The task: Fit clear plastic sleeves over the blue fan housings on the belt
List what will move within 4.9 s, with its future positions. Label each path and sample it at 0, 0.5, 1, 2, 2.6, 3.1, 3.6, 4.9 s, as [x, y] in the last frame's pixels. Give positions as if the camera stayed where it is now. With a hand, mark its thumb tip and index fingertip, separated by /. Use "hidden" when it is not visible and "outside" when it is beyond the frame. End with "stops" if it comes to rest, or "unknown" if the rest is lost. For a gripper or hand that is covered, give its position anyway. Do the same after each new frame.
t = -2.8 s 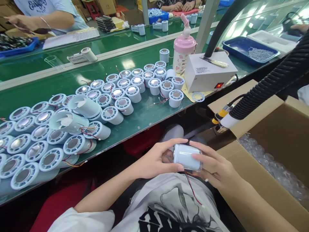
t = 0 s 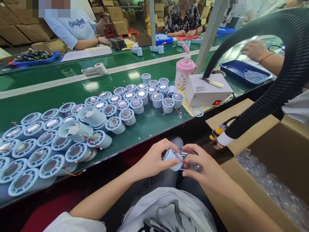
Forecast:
blue fan housing: [172, 159] [181, 160] [183, 167] [187, 168] [222, 153] [210, 167] [206, 171] hidden
clear plastic sleeve: [190, 161] [183, 161] [186, 167] [190, 169] [228, 154] [216, 169] [210, 173] hidden
left hand: [181, 163]/[180, 155] [183, 175]/[184, 148] [184, 186]/[189, 151] [183, 188]/[191, 153] [213, 155]/[215, 143] [196, 185]/[207, 158] [200, 184]/[201, 156] unknown
right hand: [184, 168]/[185, 170] [191, 162]/[192, 165] [192, 178]/[191, 160] [199, 160]/[193, 160] [226, 153]/[213, 154] [215, 157]/[205, 170] [207, 190]/[211, 169] unknown

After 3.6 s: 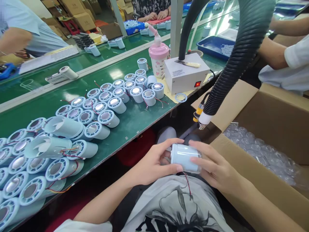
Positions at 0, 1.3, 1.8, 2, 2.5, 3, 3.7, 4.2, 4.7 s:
blue fan housing: [185, 159] hidden [120, 61] stops
blue fan housing: [149, 97] [149, 97] [146, 98] [145, 98] [168, 157] [175, 150] [180, 155] [180, 157] [180, 158]
clear plastic sleeve: [187, 159] hidden [121, 63] stops
clear plastic sleeve: hidden hidden hidden hidden [189, 139] [187, 152] [183, 155] [183, 158] [183, 159]

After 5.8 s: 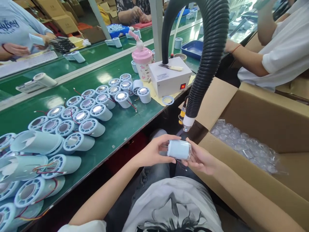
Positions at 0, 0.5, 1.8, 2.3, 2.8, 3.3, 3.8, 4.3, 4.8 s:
blue fan housing: [178, 150] [175, 161] [91, 57] [103, 69] stops
blue fan housing: [123, 99] [123, 99] [123, 99] [118, 107] [143, 150] [158, 156] [163, 157] [162, 165] [162, 167]
clear plastic sleeve: [180, 150] [177, 162] [92, 60] [104, 70] stops
clear plastic sleeve: hidden hidden hidden hidden hidden [169, 158] [163, 158] [161, 167] [161, 168]
left hand: [177, 165]/[181, 139] [173, 183]/[175, 146] [113, 56]/[107, 53] [115, 114]/[122, 99] [144, 129]/[152, 138] [171, 171]/[167, 146] [169, 170]/[169, 144] [166, 184]/[169, 147] [165, 186]/[169, 150]
right hand: [184, 139]/[177, 154] [183, 174]/[179, 153] unknown

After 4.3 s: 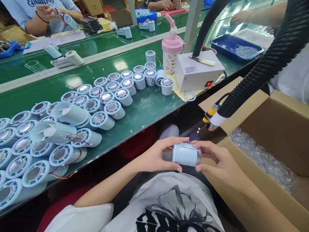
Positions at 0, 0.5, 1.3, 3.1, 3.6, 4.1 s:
blue fan housing: [185, 155] [186, 156] [187, 158] hidden [147, 55] [147, 55]
blue fan housing: [124, 97] [124, 97] [124, 97] [124, 97] [138, 113] [157, 135]
clear plastic sleeve: [188, 155] [188, 156] [190, 159] hidden [147, 57] [147, 57]
left hand: [184, 174]/[190, 140] [182, 175]/[191, 143] [183, 176]/[191, 146] unknown
right hand: [194, 166]/[191, 146] [197, 157]/[192, 147] [196, 143]/[190, 166] unknown

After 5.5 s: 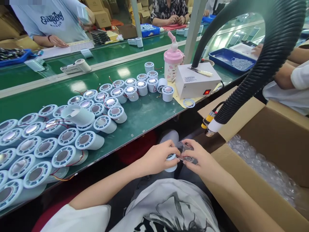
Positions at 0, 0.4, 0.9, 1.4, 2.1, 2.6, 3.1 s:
blue fan housing: [170, 162] [171, 152] [180, 157] [182, 159] [192, 143] [185, 165] [185, 166]
clear plastic sleeve: [186, 153] [185, 157] [183, 157] [185, 159] [196, 144] [188, 166] [188, 167]
left hand: [178, 161]/[181, 159] [180, 159]/[180, 148] [181, 173]/[185, 147] [180, 177]/[185, 142] [198, 154]/[200, 132] [181, 187]/[194, 152] [179, 188]/[192, 154]
right hand: [186, 160]/[180, 160] [183, 164]/[183, 167] [191, 151]/[191, 160] [190, 171]/[189, 154] [201, 156]/[206, 145] [195, 180]/[196, 160] [198, 165]/[193, 158]

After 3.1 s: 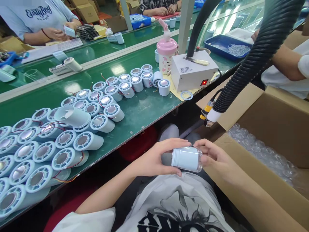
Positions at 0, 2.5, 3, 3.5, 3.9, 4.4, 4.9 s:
blue fan housing: [185, 159] hidden [121, 56] stops
blue fan housing: [114, 112] hidden hidden [151, 129] [171, 159] [167, 148] [174, 146]
clear plastic sleeve: [188, 159] hidden [121, 58] stops
clear plastic sleeve: hidden hidden hidden [207, 151] [187, 148] [191, 150] [184, 152]
right hand: [198, 156]/[193, 150] [237, 144]/[237, 142] unknown

